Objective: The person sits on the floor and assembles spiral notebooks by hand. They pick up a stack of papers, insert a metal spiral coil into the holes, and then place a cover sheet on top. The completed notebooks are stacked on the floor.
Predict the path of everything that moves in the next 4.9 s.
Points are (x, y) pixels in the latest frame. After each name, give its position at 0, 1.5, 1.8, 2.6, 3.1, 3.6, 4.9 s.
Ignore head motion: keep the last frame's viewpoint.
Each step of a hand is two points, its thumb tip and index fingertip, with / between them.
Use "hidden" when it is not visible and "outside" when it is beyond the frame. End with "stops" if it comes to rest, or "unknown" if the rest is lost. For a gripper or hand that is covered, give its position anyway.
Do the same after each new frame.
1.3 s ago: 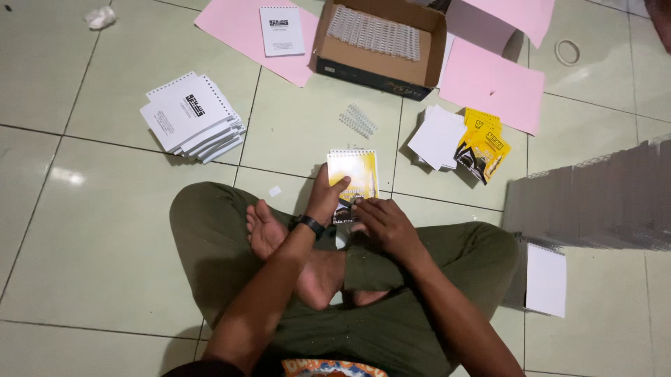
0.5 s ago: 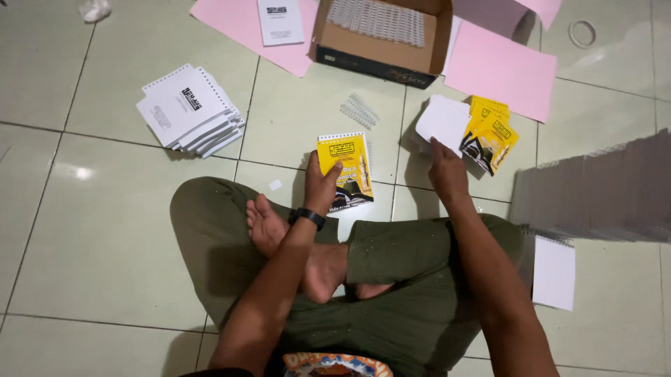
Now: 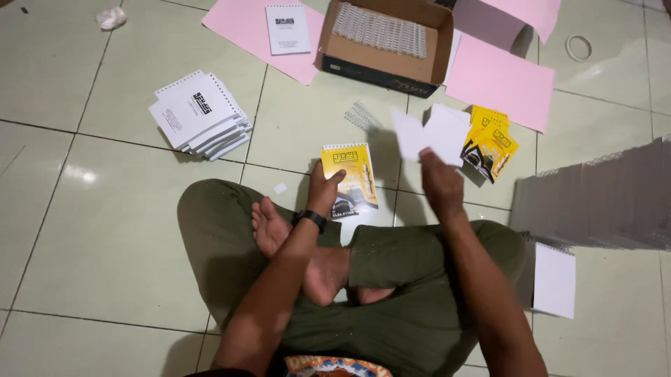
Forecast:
punched notebook block with yellow cover: (349, 180) (312, 133) (313, 126) (306, 157) (310, 159) (336, 178) (395, 277)
blank white cover sheet: (415, 136) (310, 133) (311, 126) (307, 156) (311, 159) (337, 179) (397, 283)
white metal spiral coil: hidden (372, 167) (372, 167) (372, 167) (379, 175) (397, 183) (416, 231)
left hand: (349, 171)/(339, 162) (299, 133)/(288, 120) (304, 132)/(297, 126) (303, 160)/(288, 150) (305, 160)/(293, 152) (332, 177)/(317, 163) (383, 273)/(373, 260)
right hand: (427, 163)/(424, 155) (321, 140)/(323, 128) (321, 143)/(326, 131) (376, 168)/(385, 166) (386, 169)/(382, 166) (405, 180)/(398, 169) (412, 239)/(415, 233)

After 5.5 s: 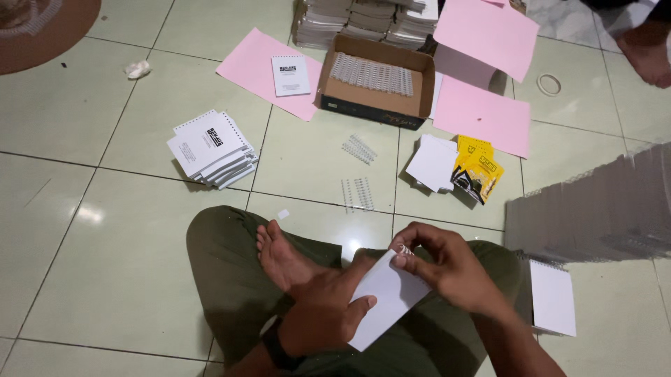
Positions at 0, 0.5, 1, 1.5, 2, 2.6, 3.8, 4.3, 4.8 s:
punched notebook block with yellow cover: (386, 297) (391, 288) (391, 284) (393, 282) (392, 289) (390, 295) (385, 296) stops
white metal spiral coil: (406, 251) (418, 258) (418, 263) (419, 266) (418, 273) (416, 280) stops
left hand: (372, 298)/(373, 271) (371, 296)/(393, 257) (390, 302)/(394, 265) (380, 293)/(393, 260) (366, 300)/(393, 265) (365, 308)/(391, 274) (362, 298)/(381, 275) (357, 294)/(372, 275) (357, 299)/(367, 272)
right hand: (393, 258)/(394, 254) (405, 265)/(403, 260) (409, 269)/(402, 266) (405, 271)/(410, 264) (411, 277)/(406, 269) (414, 285)/(407, 277) (416, 288)/(421, 281) (408, 292)/(417, 271) (416, 294)/(430, 283)

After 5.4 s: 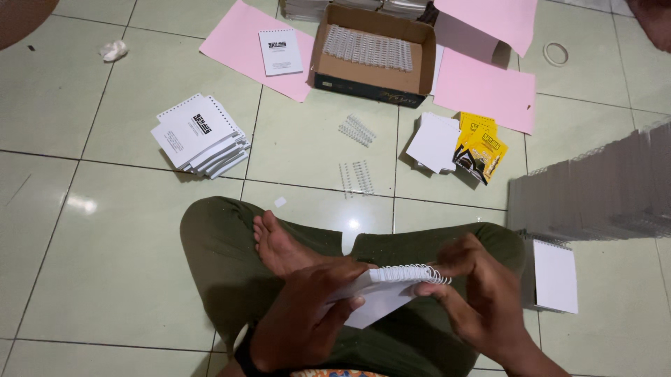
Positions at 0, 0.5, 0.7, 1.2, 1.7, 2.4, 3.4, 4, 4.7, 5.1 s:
punched notebook block with yellow cover: (382, 293) (393, 302) (396, 302) (395, 304) (396, 299) (393, 294) (398, 301) (391, 297) stops
white metal spiral coil: (416, 273) (416, 302) (416, 306) (417, 310) (419, 304) (420, 303) (418, 306) (414, 288) (415, 279) (413, 272)
left hand: (360, 296)/(374, 272) (340, 312)/(375, 300) (343, 315)/(376, 303) (353, 312)/(389, 294) (357, 309)/(394, 283) (365, 310)/(384, 291) (346, 318)/(381, 292) (368, 301)/(387, 278) stops
right hand: (419, 289)/(440, 275) (412, 310)/(423, 275) (422, 300)/(424, 294) (418, 313)/(417, 295) (402, 314)/(410, 297) (425, 303)/(431, 284) (423, 305)/(423, 278) (423, 290)/(414, 272) (414, 289)/(416, 275) (405, 286)/(409, 275)

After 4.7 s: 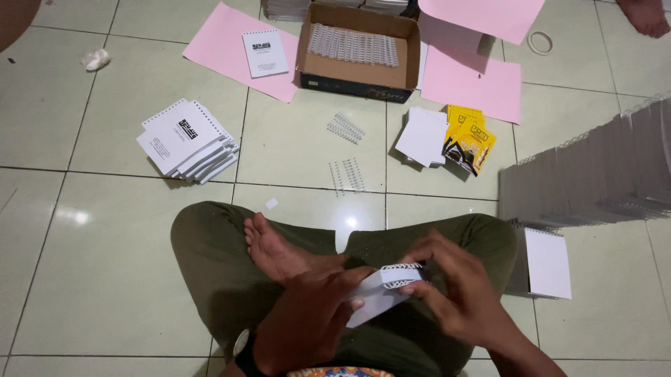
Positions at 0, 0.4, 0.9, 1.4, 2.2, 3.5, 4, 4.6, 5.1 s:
punched notebook block with yellow cover: (377, 293) (375, 293) (372, 295) (370, 292) (376, 295) (367, 280) (363, 270) (361, 235) (290, 137)
blank white cover sheet: (375, 302) (375, 301) (371, 304) (369, 297) (376, 301) (367, 286) (364, 274) (360, 242) (291, 140)
white metal spiral coil: (402, 273) (400, 267) (398, 272) (398, 266) (405, 267) (394, 253) (385, 239) (372, 220) (289, 129)
left hand: (354, 299)/(376, 272) (353, 299)/(377, 273) (350, 300)/(372, 277) (348, 295)/(365, 267) (356, 300)/(373, 271) (353, 284)/(355, 256) (349, 275)/(343, 252) (336, 241)/(332, 233) (277, 137)/(273, 131)
right hand: (401, 283)/(403, 269) (392, 281)/(396, 270) (395, 288)/(398, 278) (400, 285)/(392, 262) (397, 278)/(406, 273) (406, 265)/(406, 255) (403, 256)/(393, 233) (368, 253)/(376, 207) (298, 143)/(304, 141)

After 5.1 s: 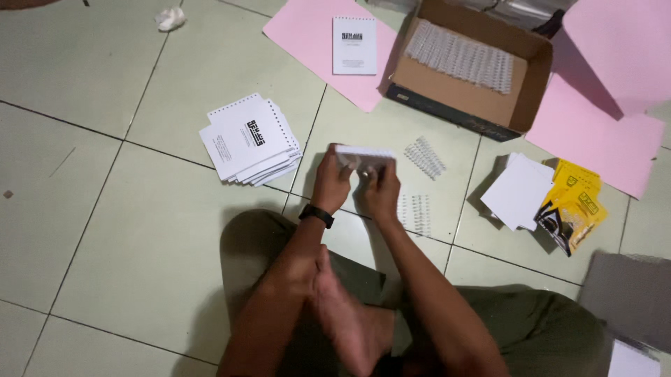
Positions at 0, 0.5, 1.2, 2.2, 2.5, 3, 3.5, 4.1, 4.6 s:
punched notebook block with yellow cover: (365, 160) (364, 159) (581, 363) outside outside outside outside outside outside
blank white cover sheet: (365, 164) (363, 162) (581, 364) outside outside outside outside outside outside
white metal spiral coil: (366, 152) (366, 149) (604, 319) outside (670, 361) (668, 361) (668, 361) outside (663, 360)
left hand: (351, 160)/(349, 152) (351, 163)/(343, 154) (573, 376)/(557, 342) outside/(604, 362) outside/(621, 360) outside/(622, 358) outside/(627, 364) outside/(627, 368) outside/(617, 363)
right hand: (371, 168)/(378, 166) (375, 169)/(376, 167) outside/(608, 374) outside outside stops

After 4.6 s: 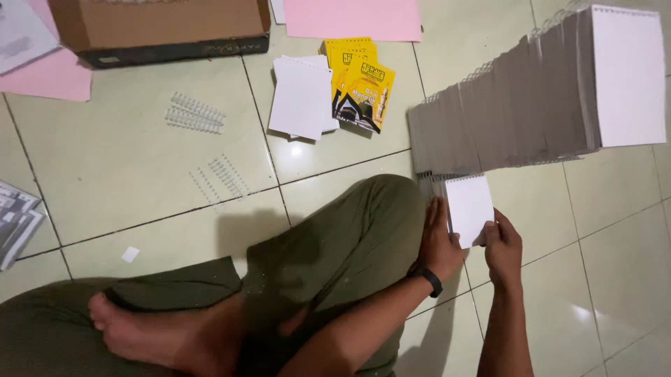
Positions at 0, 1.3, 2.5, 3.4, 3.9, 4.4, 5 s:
punched white page block with black logo: hidden outside outside outside (111, 343) (166, 277) (166, 295)
left hand: (456, 238)/(442, 200) outside (13, 211)/outside (89, 194)/(73, 181) (165, 259)/(165, 246) (200, 223)/(194, 209) (201, 229)/(196, 217)
right hand: (490, 223)/(490, 209) outside (76, 210)/(63, 181) (120, 221)/(123, 194) (202, 268)/(194, 242) (354, 132)/(349, 96) (356, 118)/(354, 112)

